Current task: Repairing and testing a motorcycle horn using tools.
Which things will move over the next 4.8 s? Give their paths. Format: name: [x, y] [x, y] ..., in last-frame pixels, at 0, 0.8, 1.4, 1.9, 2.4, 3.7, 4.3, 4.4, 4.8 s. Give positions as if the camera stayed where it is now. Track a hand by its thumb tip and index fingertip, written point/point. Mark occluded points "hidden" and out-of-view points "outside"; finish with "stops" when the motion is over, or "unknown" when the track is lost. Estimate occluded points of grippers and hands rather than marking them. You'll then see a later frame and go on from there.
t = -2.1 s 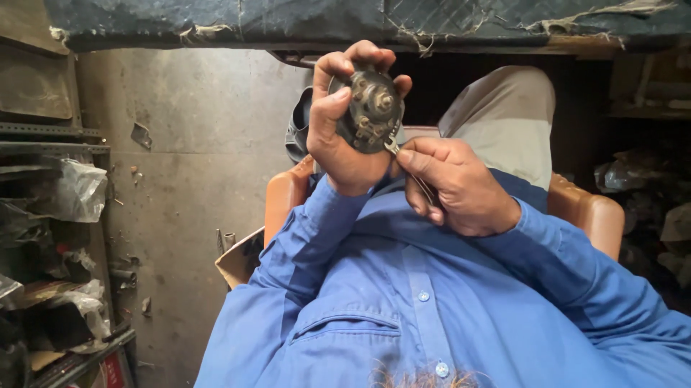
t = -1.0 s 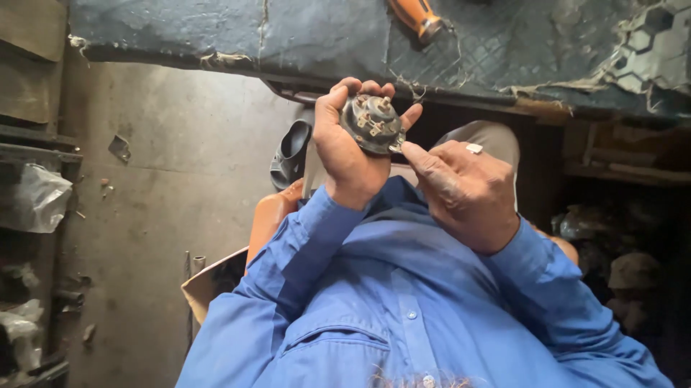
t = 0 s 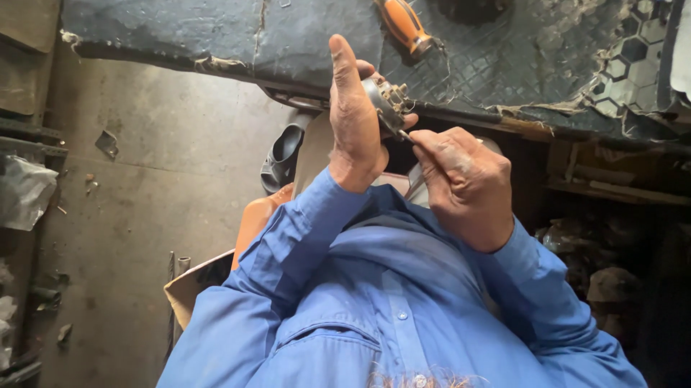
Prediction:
round black motorcycle horn: [385, 105] [394, 105] [391, 77] [392, 72] [370, 53] [331, 14] [329, 21] [332, 17] [338, 18]
small steel wrench: [408, 137] [417, 138] [422, 90] [426, 73] [416, 17] outside outside outside outside
long orange-handled screwdriver: [399, 22] [399, 22] [399, 22] [399, 22] [399, 22] outside [538, 161] [536, 170] [529, 172]
left hand: [333, 49]/[372, 68] [366, 39]/[379, 67] [395, 86]/[377, 23] [393, 93]/[408, 54] [377, 63]/[391, 34] [351, 16]/outside [357, 14]/outside [360, 13]/outside [363, 16]/outside
right hand: [419, 150]/[414, 134] [429, 148]/[425, 133] [428, 99]/[426, 89] [440, 74]/[423, 59] outside [372, 19]/outside [608, 229]/[604, 197] [608, 241]/[603, 210] [596, 237]/[595, 208]

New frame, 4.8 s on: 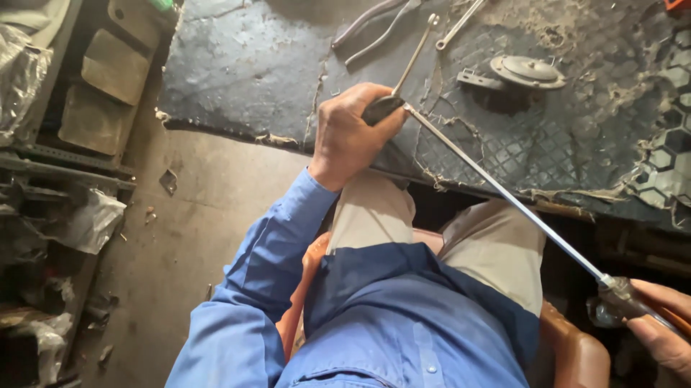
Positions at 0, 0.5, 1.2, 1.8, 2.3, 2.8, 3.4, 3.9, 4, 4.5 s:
round black motorcycle horn: [381, 111] [385, 107] [386, 107] [388, 104] [410, 106] [418, 106] [419, 102] [416, 103] [416, 103] [410, 104]
small steel wrench: [416, 56] [420, 53] [420, 58] [427, 63] [451, 75] [455, 74] [454, 82] [452, 85] [451, 85] [451, 78]
long orange-handled screwdriver: [561, 242] [548, 234] [553, 236] [559, 231] [557, 247] [550, 247] [553, 231] [558, 232] [549, 235] [559, 226]
left hand: [403, 110]/[393, 92] [403, 108]/[395, 88] [404, 110]/[397, 92] [407, 111]/[401, 96] [422, 113]/[413, 96] [431, 122]/[415, 102] [425, 117]/[415, 100] stops
right hand: [633, 321]/[633, 287] [635, 313]/[623, 285] [622, 312]/[631, 279] [637, 310]/[640, 275] [628, 330]/[619, 286] [600, 317]/[600, 273] [601, 304]/[606, 264] [602, 310]/[607, 268] [612, 308]/[620, 270] [627, 292]/[626, 253]

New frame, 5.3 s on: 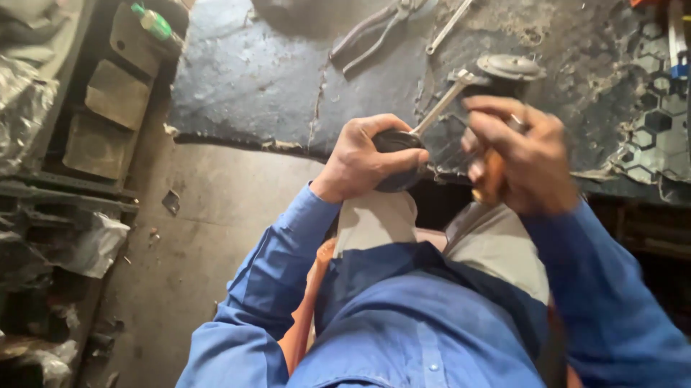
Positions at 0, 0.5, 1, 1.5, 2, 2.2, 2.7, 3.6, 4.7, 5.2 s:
round black motorcycle horn: [396, 157] [392, 137] [399, 139] [395, 147] [401, 153] [400, 154] [402, 153] [404, 161] [403, 165] [402, 166]
small steel wrench: [441, 106] [489, 109] [477, 131] [472, 158] [452, 173] [456, 169] [456, 174] [483, 163] [475, 162] [464, 163]
long orange-handled screwdriver: [512, 131] [561, 99] [560, 115] [549, 156] [532, 175] [535, 168] [542, 182] [574, 166] [555, 159] [537, 151]
left hand: [422, 156]/[414, 140] [399, 153]/[405, 84] [404, 163]/[406, 112] [411, 173]/[381, 94] [419, 180]/[398, 116] [419, 184]/[404, 116] [424, 184]/[411, 118] [417, 189]/[407, 132] [396, 190]/[392, 151] [386, 188]/[379, 165]
right hand: [478, 125]/[470, 116] [500, 102]/[504, 101] [482, 128]/[489, 125] [478, 157]/[484, 155] [453, 177]/[464, 172] [458, 173]/[468, 167] [459, 177]/[470, 174] [491, 165]/[498, 161] [487, 166]/[489, 160] [474, 163]/[475, 160]

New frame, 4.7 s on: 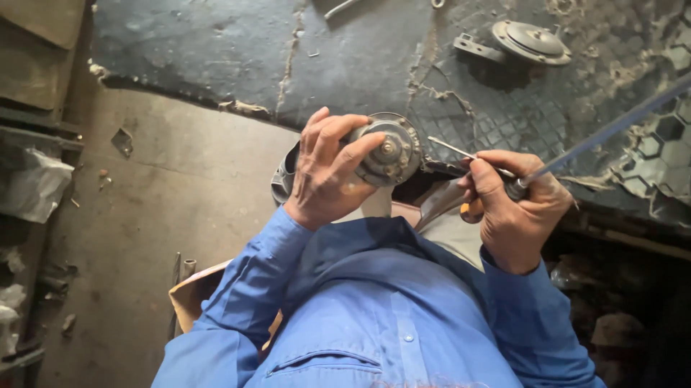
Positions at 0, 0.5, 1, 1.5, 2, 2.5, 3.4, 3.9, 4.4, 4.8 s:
round black motorcycle horn: [387, 150] [385, 150] [383, 155] [380, 137] [382, 139] [385, 140] [386, 114] [395, 83] [386, 73] [377, 55]
small steel wrench: [466, 155] [454, 154] [452, 151] [465, 148] [453, 144] [450, 149] [434, 144] [450, 87] [437, 78] [428, 24]
long orange-handled screwdriver: [553, 164] [535, 152] [529, 133] [547, 140] [527, 134] [524, 136] [514, 116] [534, 47] outside outside
left hand: [375, 175]/[376, 135] [364, 171]/[360, 149] [367, 192]/[348, 139] [388, 179]/[359, 118] [400, 173]/[376, 114] [409, 171]/[383, 114] [406, 150]/[416, 117] [417, 108]/[422, 80] [403, 94]/[408, 61] [399, 73]/[396, 42]
right hand: [479, 162]/[481, 155] [464, 156]/[466, 153] [462, 151]/[463, 159] [478, 151]/[470, 158] [470, 143]/[462, 150] [466, 153]/[459, 170] [456, 160]/[452, 150] [472, 93]/[469, 89] [448, 81]/[449, 83] [442, 24]/[446, 13]

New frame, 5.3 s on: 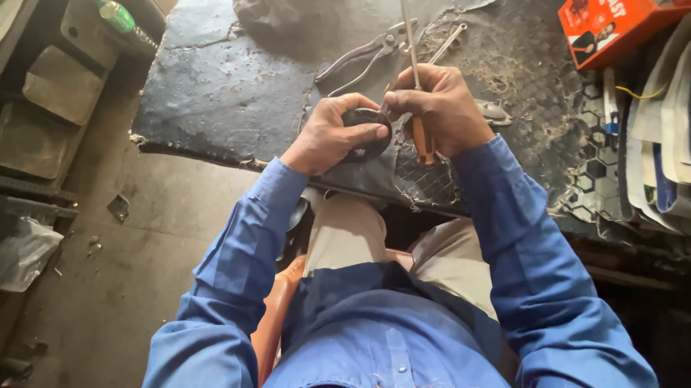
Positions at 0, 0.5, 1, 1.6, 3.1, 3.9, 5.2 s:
round black motorcycle horn: [365, 131] [353, 126] [353, 87] [360, 88] [362, 95] [367, 98] [372, 99]
small steel wrench: [387, 97] [365, 59] [364, 31] [376, 36] [385, 49] [388, 53] [393, 54]
long orange-handled screwdriver: [415, 67] [440, 81] [458, 194] [467, 205] [481, 203] [490, 211] [499, 203]
left hand: [384, 133]/[381, 116] [371, 113]/[369, 100] [375, 85]/[365, 69] [380, 87]/[368, 71] [387, 93]/[372, 82] [387, 95]/[375, 84] [387, 98]/[380, 83]
right hand: [391, 95]/[393, 92] [420, 91]/[415, 78] [499, 277]/[497, 225] [520, 272]/[506, 252] [537, 270]/[524, 251] [545, 269]/[531, 253] [556, 256]/[539, 250]

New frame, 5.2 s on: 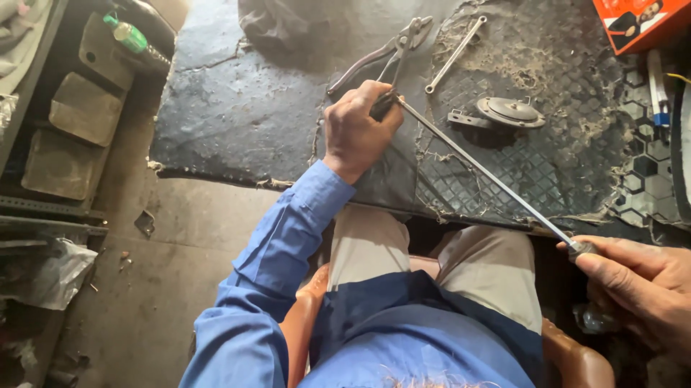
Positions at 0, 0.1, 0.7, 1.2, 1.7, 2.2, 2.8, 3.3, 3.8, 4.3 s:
round black motorcycle horn: [383, 105] [386, 102] [381, 103] [373, 111] [373, 119] [386, 133] [374, 166] [374, 183] [367, 183] [366, 166]
small steel wrench: [404, 56] [407, 53] [401, 53] [352, 44] [352, 49] [379, 87] [449, 116] [419, 188] [410, 199] [398, 154]
long orange-handled screwdriver: [525, 205] [531, 205] [530, 200] [498, 147] [489, 137] [479, 140] stops
left hand: [399, 102]/[391, 88] [400, 102]/[391, 87] [398, 101]/[387, 85] [372, 88]/[376, 84] [365, 95]/[372, 90] [388, 134]/[386, 118] [381, 179]/[383, 147] [370, 201]/[380, 175] [382, 200]/[382, 177] [380, 174]/[378, 153]
right hand: [591, 262]/[571, 254] [592, 263]/[573, 252] [571, 274]/[580, 227] [521, 222]/[516, 194] [501, 193]/[510, 160] [386, 102]/[382, 84] [447, 116]/[454, 94] [432, 194]/[442, 185] [411, 201]/[413, 197] [403, 149]/[406, 119]

